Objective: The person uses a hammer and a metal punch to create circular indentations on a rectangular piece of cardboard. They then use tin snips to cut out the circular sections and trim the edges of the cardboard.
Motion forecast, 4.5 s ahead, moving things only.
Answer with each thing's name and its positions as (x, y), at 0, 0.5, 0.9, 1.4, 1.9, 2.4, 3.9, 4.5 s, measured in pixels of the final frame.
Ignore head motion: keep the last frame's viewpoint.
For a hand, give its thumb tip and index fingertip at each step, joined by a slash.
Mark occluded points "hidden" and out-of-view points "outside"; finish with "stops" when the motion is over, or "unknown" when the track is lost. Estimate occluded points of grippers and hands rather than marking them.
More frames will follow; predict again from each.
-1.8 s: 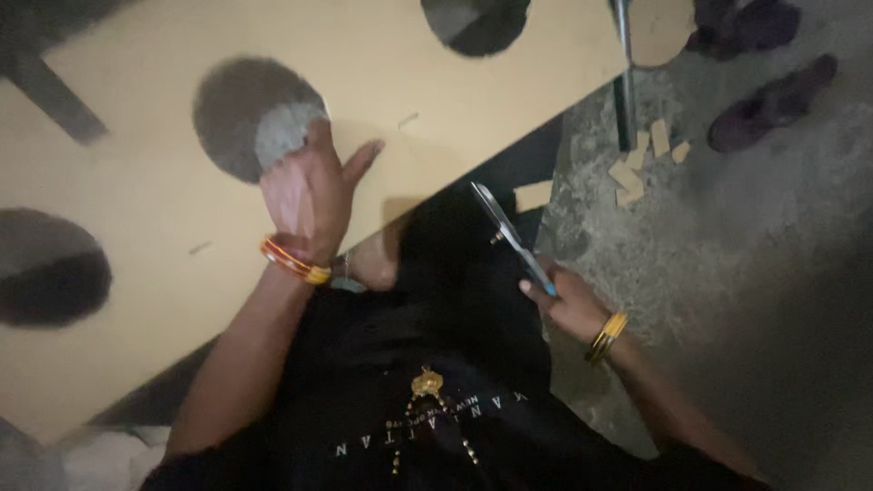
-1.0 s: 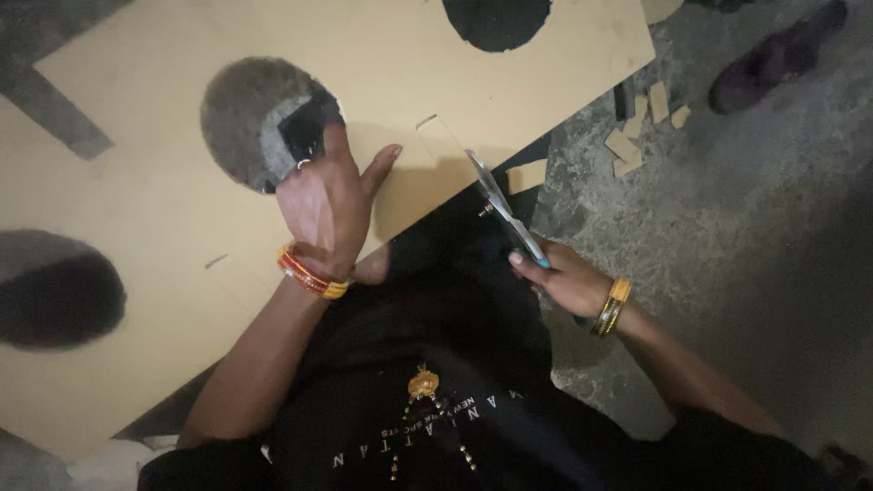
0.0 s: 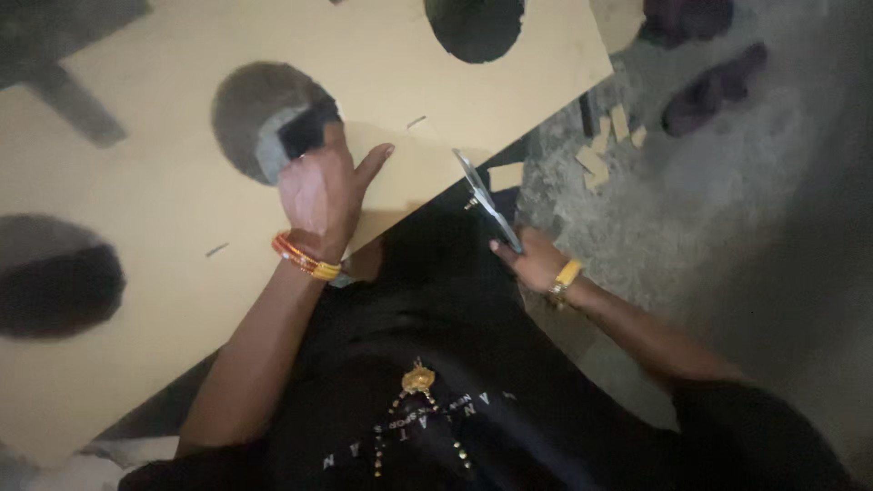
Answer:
tan cardboard sheet with round holes: (355, 93) (61, 176) (201, 182) (209, 220) (221, 240) (219, 249) hidden (31, 164)
tin snips with teal handles: (488, 203) (447, 183) (495, 214) (486, 209) (491, 211) (488, 217) (180, 105) (244, 115)
left hand: (388, 150)/(335, 142) (308, 139)/(236, 127) (392, 170)/(341, 170) (377, 168)/(329, 162) (379, 180)/(329, 173) (364, 176)/(326, 177) unknown
right hand: (489, 242)/(500, 244) (466, 250)/(453, 220) (499, 261)/(499, 274) (484, 252)/(501, 266) (487, 257)/(502, 275) (494, 255)/(494, 274) (177, 145)/(193, 168) (250, 147)/(265, 166)

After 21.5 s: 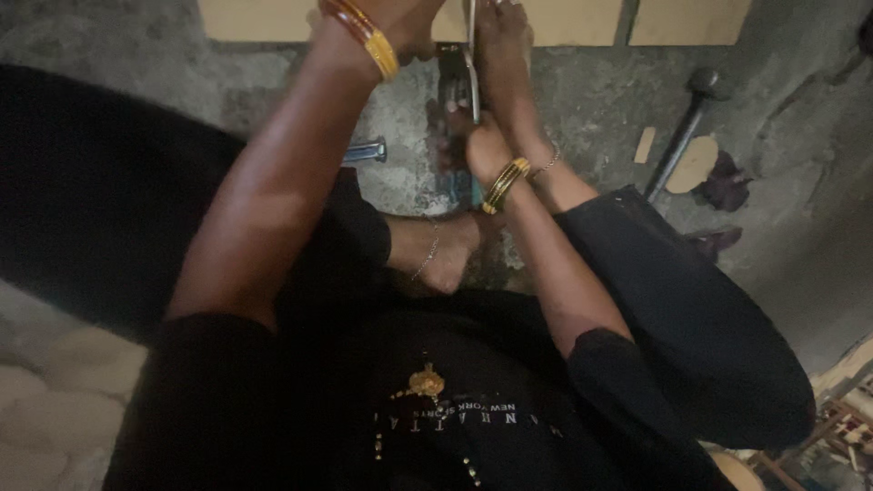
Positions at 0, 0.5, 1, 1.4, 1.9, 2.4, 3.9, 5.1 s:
tan cardboard sheet with round holes: (559, 20) outside outside outside outside (449, 347) (530, 253) (525, 246)
tin snips with teal handles: (460, 85) (459, 86) (436, 99) (469, 182) (660, 323) (661, 316) (619, 239) (599, 259)
right hand: (449, 109)/(441, 127) (447, 91)/(440, 113) (422, 99)/(421, 121) (450, 223)/(448, 208) (602, 365)/(594, 342) (614, 339)/(609, 324) (608, 277)/(572, 284) (579, 295)/(564, 299)

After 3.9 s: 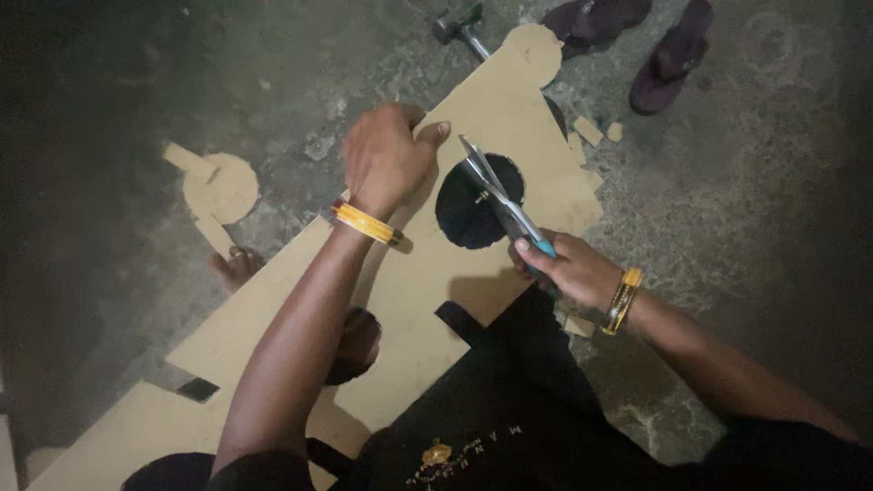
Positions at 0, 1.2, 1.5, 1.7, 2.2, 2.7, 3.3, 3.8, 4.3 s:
tan cardboard sheet with round holes: (389, 314) (386, 312) (386, 310) (385, 311) (386, 307) (377, 306) (368, 310) stops
tin snips with teal handles: (502, 205) (516, 229) (499, 224) (493, 224) (490, 218) (479, 211) stops
left hand: (445, 128)/(425, 137) (434, 132)/(420, 133) (433, 133)/(417, 136) (433, 135)/(419, 138) (439, 146)/(429, 130) (417, 129)/(415, 122) (407, 140)/(399, 123) (399, 137)/(391, 123) (420, 157)/(386, 136)
right hand: (519, 242)/(524, 268) (529, 274)/(534, 284) (517, 275)/(519, 276) (510, 274)/(513, 273) (499, 263)/(505, 262) (486, 250)/(487, 250) (479, 236)/(502, 231) (487, 245)/(502, 244) (473, 234)/(498, 223)

